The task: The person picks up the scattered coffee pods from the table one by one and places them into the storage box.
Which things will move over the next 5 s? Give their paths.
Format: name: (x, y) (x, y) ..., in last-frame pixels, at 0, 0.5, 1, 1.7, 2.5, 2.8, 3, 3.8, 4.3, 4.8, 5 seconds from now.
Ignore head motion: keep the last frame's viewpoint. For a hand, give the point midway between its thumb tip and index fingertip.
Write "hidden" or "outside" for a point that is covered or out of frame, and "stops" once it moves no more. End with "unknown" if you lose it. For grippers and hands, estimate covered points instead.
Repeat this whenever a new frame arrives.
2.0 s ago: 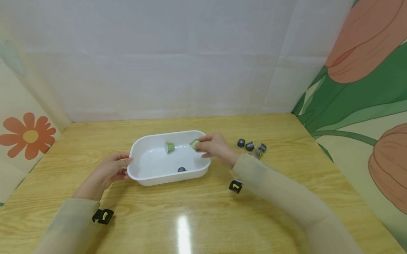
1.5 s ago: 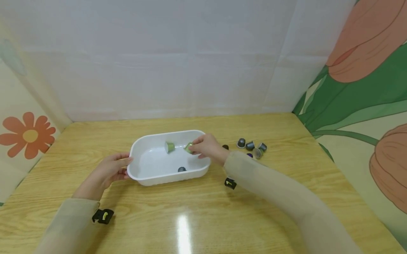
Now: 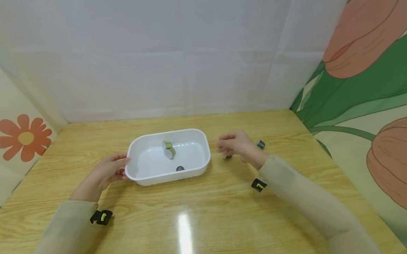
purple coffee pod: (247, 155) (247, 155) (247, 155) (247, 155) (247, 155) (246, 156) (246, 156) (243, 155) (237, 147) (230, 142) (227, 141)
right hand: (212, 140) (224, 138) (235, 136) (244, 143) (241, 151) (239, 152) (238, 153) (235, 152) (229, 145) (223, 140) (219, 138)

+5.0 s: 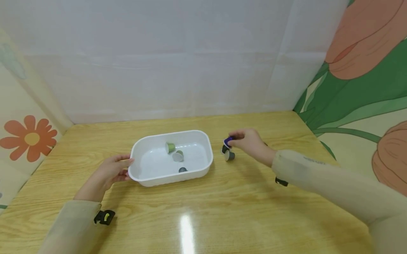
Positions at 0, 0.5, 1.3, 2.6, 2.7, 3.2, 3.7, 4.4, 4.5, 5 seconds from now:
purple coffee pod: (229, 142) (220, 140) (205, 140) (194, 156) stops
right hand: (222, 139) (212, 137) (198, 138) (190, 136) (193, 135) (210, 134) (220, 138) (224, 149) (224, 149) (223, 153)

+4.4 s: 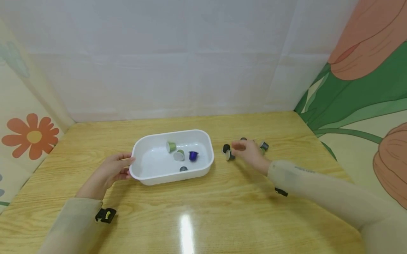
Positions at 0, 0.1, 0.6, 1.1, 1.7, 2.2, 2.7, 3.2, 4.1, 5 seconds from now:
gray coffee pod: (231, 155) (231, 155) (230, 155) (230, 156) (230, 155) (231, 152) (232, 149) (231, 145) (222, 142) (206, 144)
right hand: (225, 148) (224, 149) (223, 153) (222, 155) (222, 156) (222, 153) (225, 149) (224, 145) (214, 141) (199, 143)

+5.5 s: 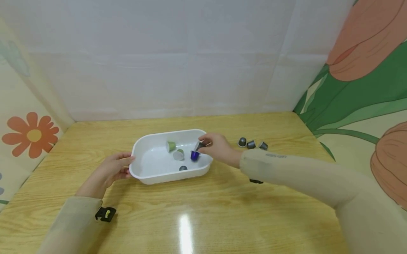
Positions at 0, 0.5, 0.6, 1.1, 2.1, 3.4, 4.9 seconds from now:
gray coffee pod: (200, 146) (193, 149) (191, 150) (182, 152) (173, 155) (174, 168) (174, 168)
right hand: (192, 146) (185, 149) (182, 149) (173, 152) (164, 156) (190, 151) (220, 144)

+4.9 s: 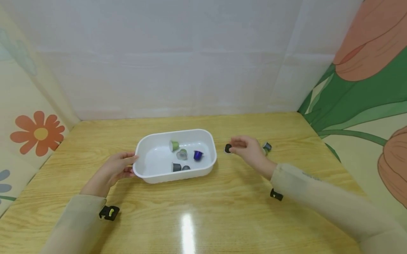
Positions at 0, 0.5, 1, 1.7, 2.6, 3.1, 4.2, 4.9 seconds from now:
black coffee pod: (228, 148) (228, 148) (228, 148) (228, 148) (228, 148) (231, 146) (223, 142) (207, 145)
right hand: (223, 144) (224, 147) (224, 146) (222, 146) (220, 145) (224, 142) (216, 138) (202, 142)

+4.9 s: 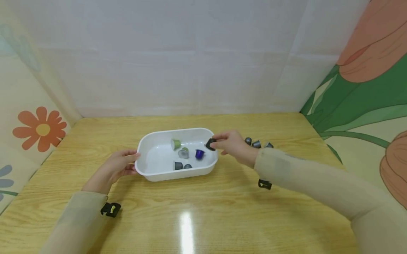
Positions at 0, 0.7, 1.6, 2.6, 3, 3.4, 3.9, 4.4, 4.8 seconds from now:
black coffee pod: (211, 144) (203, 149) (211, 161) stops
right hand: (204, 141) (196, 147) (194, 149) (216, 143) (222, 144) (232, 143) (241, 143) (250, 139) (258, 136)

